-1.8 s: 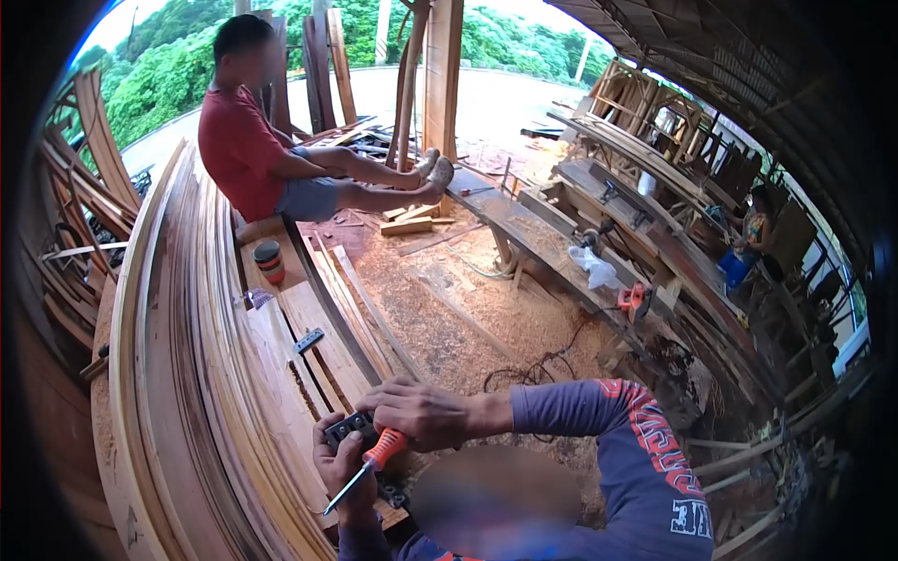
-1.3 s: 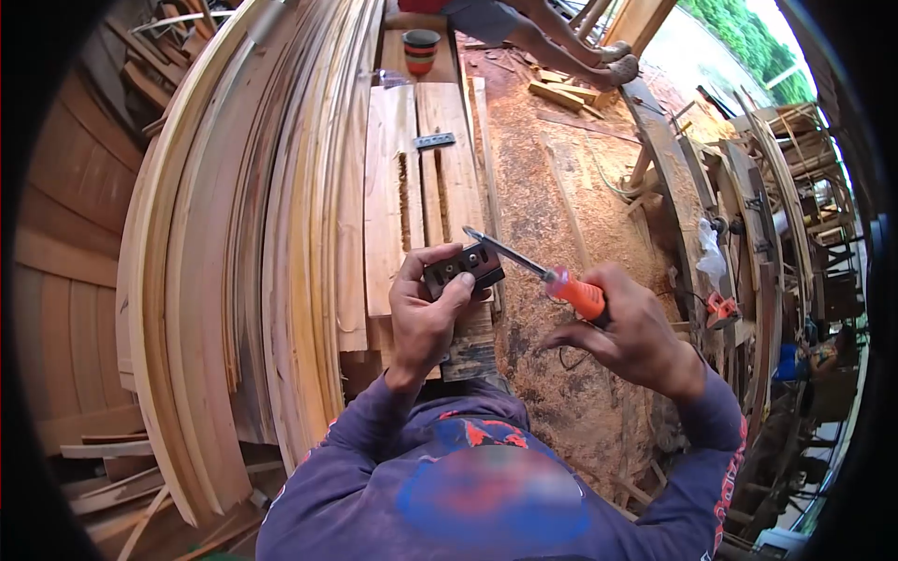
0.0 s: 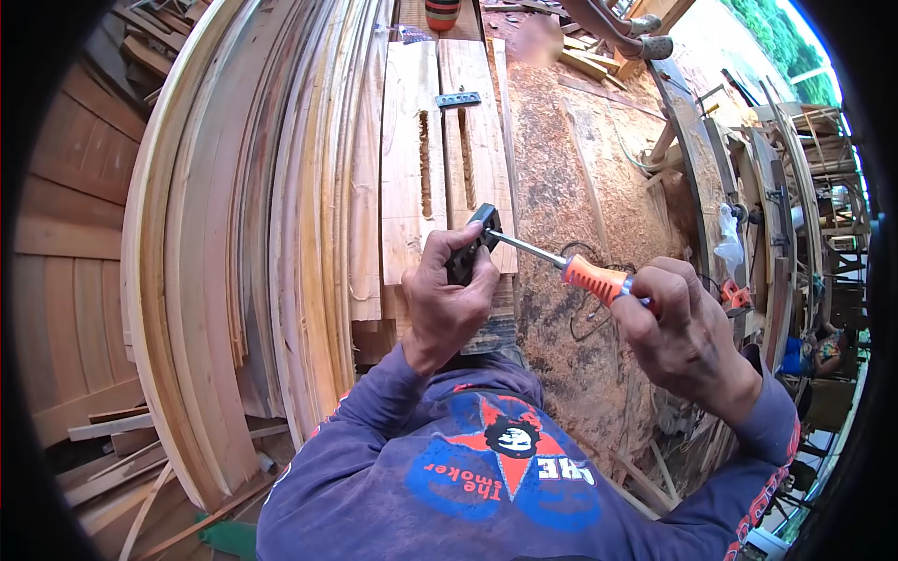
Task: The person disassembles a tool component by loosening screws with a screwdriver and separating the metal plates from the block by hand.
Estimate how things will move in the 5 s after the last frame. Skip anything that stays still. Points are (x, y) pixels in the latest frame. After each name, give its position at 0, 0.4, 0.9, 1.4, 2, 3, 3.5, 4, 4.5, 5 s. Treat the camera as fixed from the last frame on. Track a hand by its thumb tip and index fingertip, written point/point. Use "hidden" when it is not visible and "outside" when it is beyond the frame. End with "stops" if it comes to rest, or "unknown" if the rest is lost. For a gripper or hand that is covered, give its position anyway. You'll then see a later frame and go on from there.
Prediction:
orange-handled screwdriver: (572, 269) (545, 274) (541, 285) (542, 299) (534, 307) (537, 299) (565, 317) (600, 320) (600, 323) (742, 231)
black holder block: (473, 243) (465, 253) (471, 253) (477, 260) (477, 260) (479, 258) (519, 257) (531, 251) (509, 258) (480, 258)
slotted metal blade plate: (480, 243) (470, 253) (476, 254) (482, 262) (482, 262) (483, 260) (489, 258) (495, 256) (503, 254) (478, 252)
left hand: (481, 254)/(475, 232) (474, 260)/(470, 244) (480, 262)/(475, 245) (484, 270)/(483, 255) (480, 271)/(481, 255) (481, 267)/(490, 237) (513, 267)/(536, 241) (526, 269)/(554, 242) (513, 272)/(500, 220) (463, 235)/(474, 219)
right hand: (625, 310)/(622, 298) (575, 298)/(583, 287) (571, 296)/(568, 302) (561, 308)/(542, 314) (556, 315)/(540, 313) (551, 325)/(554, 316) (595, 307)/(560, 327) (607, 346)/(618, 321) (627, 324)/(595, 342) (755, 224)/(740, 230)

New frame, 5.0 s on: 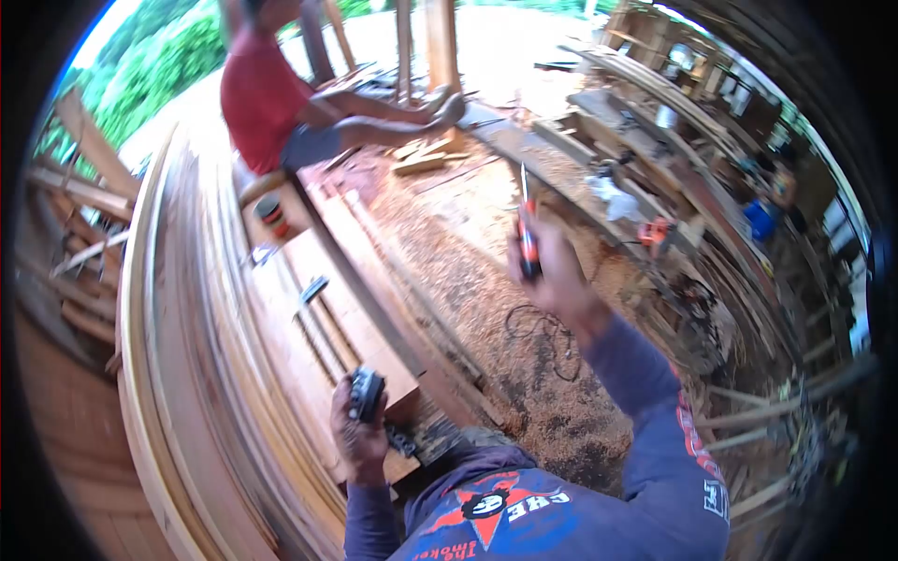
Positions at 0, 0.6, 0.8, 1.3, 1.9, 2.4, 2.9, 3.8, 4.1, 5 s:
orange-handled screwdriver: (526, 222) (434, 331) (407, 341) (398, 364) (377, 371) (512, 192) (481, 355) (551, 354) (625, 386) hidden
black holder block: (366, 396) (376, 375) (381, 374) (385, 385) (378, 380) (351, 380) (380, 383) (371, 400) (377, 402) (334, 408)
slotted metal blade plate: (362, 393) (367, 375) (375, 375) (379, 386) (374, 381) (345, 383) (375, 385) (366, 402) (372, 404) (329, 409)
left hand: (342, 389)/(348, 373) (349, 379)/(361, 359) (355, 379)/(370, 357) (361, 383)/(372, 362) (351, 379)/(370, 360) (322, 380)/(336, 352) (349, 381)/(361, 352) (341, 400)/(350, 369) (347, 401)/(356, 369) (309, 408)/(311, 375)
right hand: (532, 204)/(523, 223) (410, 349)/(426, 323) (393, 370)/(403, 337) (392, 390)/(391, 350) (393, 408)/(367, 357) (496, 168)/(483, 186) (548, 467)/(490, 404) (571, 544)/(546, 444) (583, 551)/(562, 461) (586, 105)/(585, 114)

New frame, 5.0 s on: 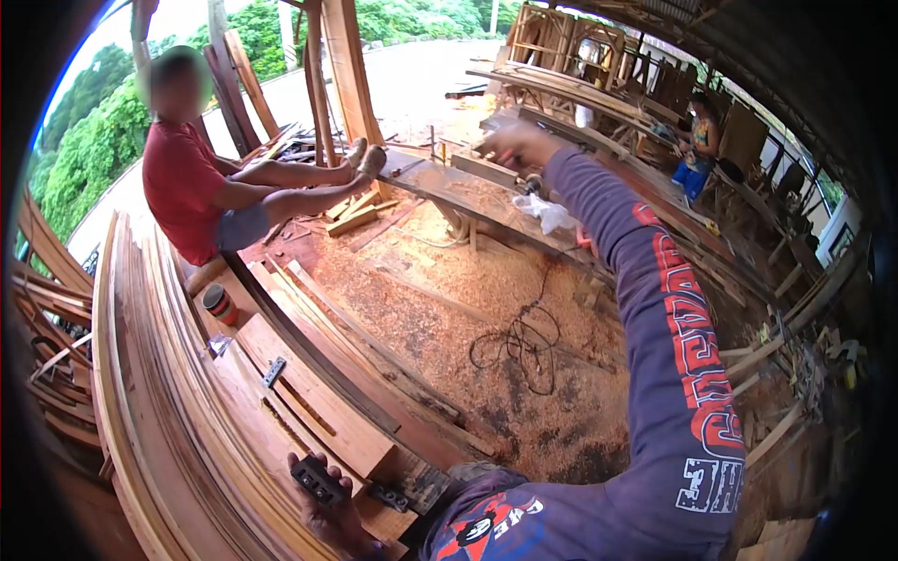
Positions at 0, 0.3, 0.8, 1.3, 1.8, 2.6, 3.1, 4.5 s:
black holder block: (319, 482) (340, 470) (323, 477) (335, 458) (338, 458) (330, 465) (332, 474) (331, 478)
slotted metal blade plate: (314, 484) (336, 472) (319, 481) (329, 460) (334, 462) (326, 469) (327, 477) (327, 480)
left hand: (295, 487)/(289, 456) (314, 473)/(316, 445) (294, 481)/(296, 452) (304, 462)/(306, 432) (308, 459)/(311, 432) (303, 465)/(303, 442) (306, 473)/(304, 451) (302, 477)/(302, 454)
right hand: (490, 135)/(491, 144) (462, 150)/(468, 148) (536, 78)/(537, 72) (477, 131)/(462, 122) (490, 130)/(479, 124) (439, 262)/(426, 253) (527, 114)/(524, 94) (483, 129)/(483, 126)

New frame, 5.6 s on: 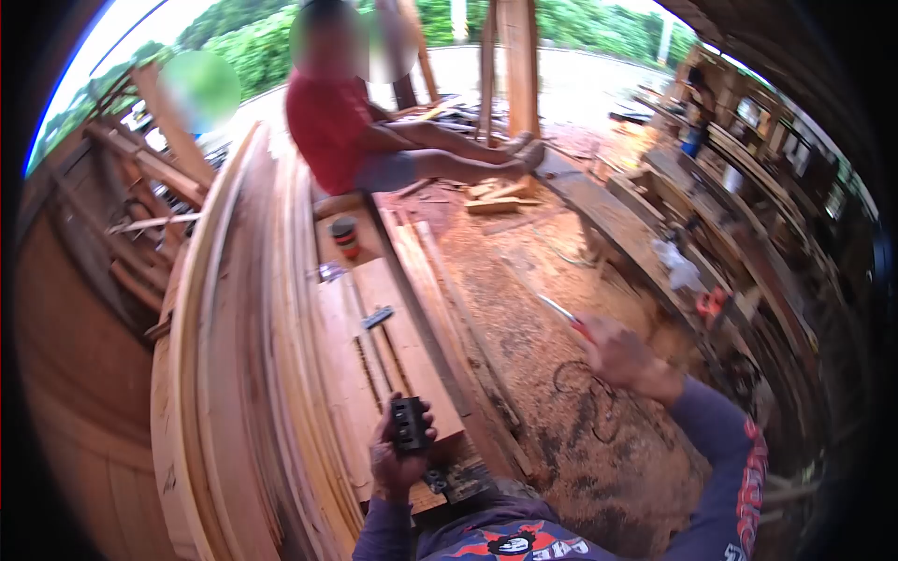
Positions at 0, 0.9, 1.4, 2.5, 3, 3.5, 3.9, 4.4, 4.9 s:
orange-handled screwdriver: (578, 325) (607, 304) (625, 290) (663, 241) (722, 128) (645, 171) (518, 242) (522, 437) (491, 469)
black holder block: (408, 425) (401, 425) (390, 435) (388, 432) (384, 449) (377, 442) (373, 440) (390, 436) (429, 454)
slotted metal blade plate: (403, 425) (395, 426) (384, 436) (383, 432) (379, 448) (371, 443) (367, 440) (385, 437) (425, 458)
left hand: (381, 409)/(397, 395) (374, 410)/(388, 395) (367, 419)/(377, 407) (360, 420)/(373, 398) (357, 436)/(370, 414) (348, 429)/(361, 408) (348, 424)/(360, 404) (377, 423)/(383, 397) (445, 461)/(444, 439)

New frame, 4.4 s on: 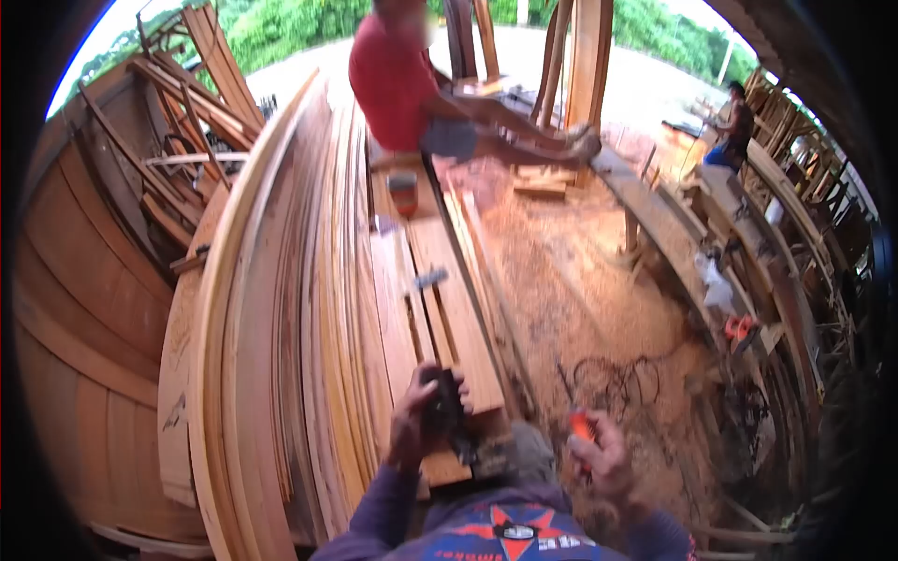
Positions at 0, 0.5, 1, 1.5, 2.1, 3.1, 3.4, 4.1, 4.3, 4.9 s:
orange-handled screwdriver: (577, 417) (541, 445) (518, 445) (509, 442) (516, 446) (525, 435) (519, 436) (507, 433) (507, 431) (534, 403)
black holder block: (442, 400) (475, 424) (468, 439) (454, 426) (455, 421) (462, 406) (457, 407) (449, 416) (448, 416) (440, 408)
slotted metal blade plate: (436, 400) (470, 428) (463, 442) (453, 431) (454, 421) (459, 407) (453, 406) (446, 418) (445, 419) (432, 411)
left hand: (432, 384)/(439, 358) (492, 433)/(491, 410) (429, 398)/(484, 420) (406, 400)/(465, 409) (419, 406)/(470, 411) (431, 380)/(469, 396) (428, 382)/(466, 396) (407, 390)/(457, 401) (410, 389)/(456, 401) (402, 370)/(448, 382)
right hand: (572, 441)/(571, 419) (567, 463)/(544, 437) (547, 462)/(522, 441) (540, 463)/(512, 436) (532, 461)/(525, 445) (541, 460)/(525, 438) (534, 455)/(521, 438) (537, 447)/(525, 430) (535, 444)/(526, 431) (516, 429)/(515, 427)

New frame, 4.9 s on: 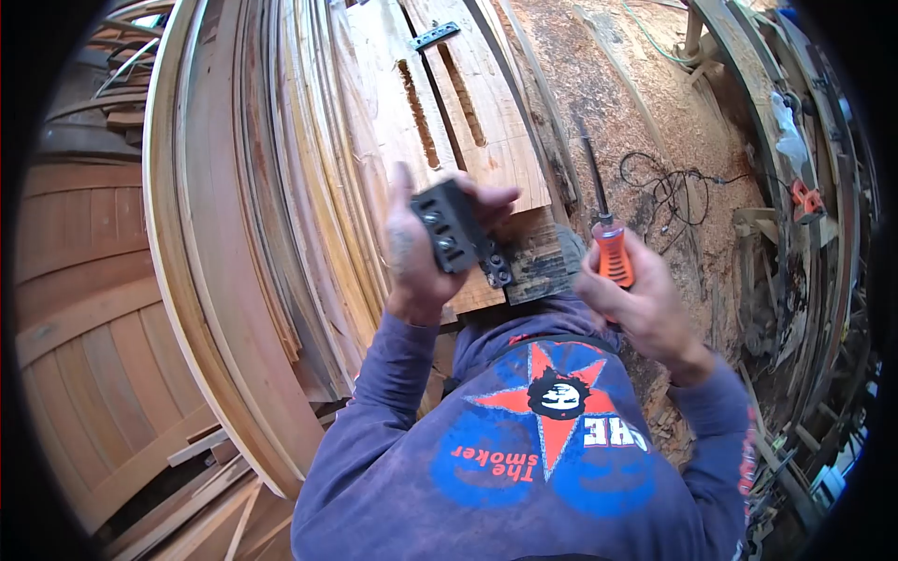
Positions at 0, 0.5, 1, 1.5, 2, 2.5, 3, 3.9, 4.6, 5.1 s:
orange-handled screwdriver: (608, 230) (578, 218) (575, 204) (581, 198) (582, 192) (576, 192) (577, 188) (580, 203) (525, 132) (526, 84)
black holder block: (453, 224) (519, 243) (510, 231) (512, 221) (518, 217) (512, 218) (514, 216) (520, 230) (486, 166) (499, 147)
slotted metal blade plate: (441, 230) (510, 244) (500, 233) (497, 220) (506, 217) (498, 220) (498, 218) (506, 233) (398, 173) (399, 172)
left hand: (389, 170)/(464, 183) (455, 188)/(526, 192) (493, 227)/(488, 209) (490, 216)/(481, 199) (498, 216)/(487, 199) (491, 216)/(481, 198) (492, 212)/(477, 178) (516, 265)/(479, 190) (424, 203)/(374, 156) (388, 120)/(357, 105)
right hand: (577, 274)/(573, 264) (531, 260)/(548, 245) (531, 244)/(553, 231) (536, 231)/(557, 225) (540, 226)/(558, 219) (535, 227)/(553, 218) (541, 215)/(556, 214) (547, 226)/(543, 226) (499, 172)/(513, 165) (500, 107)/(521, 108)

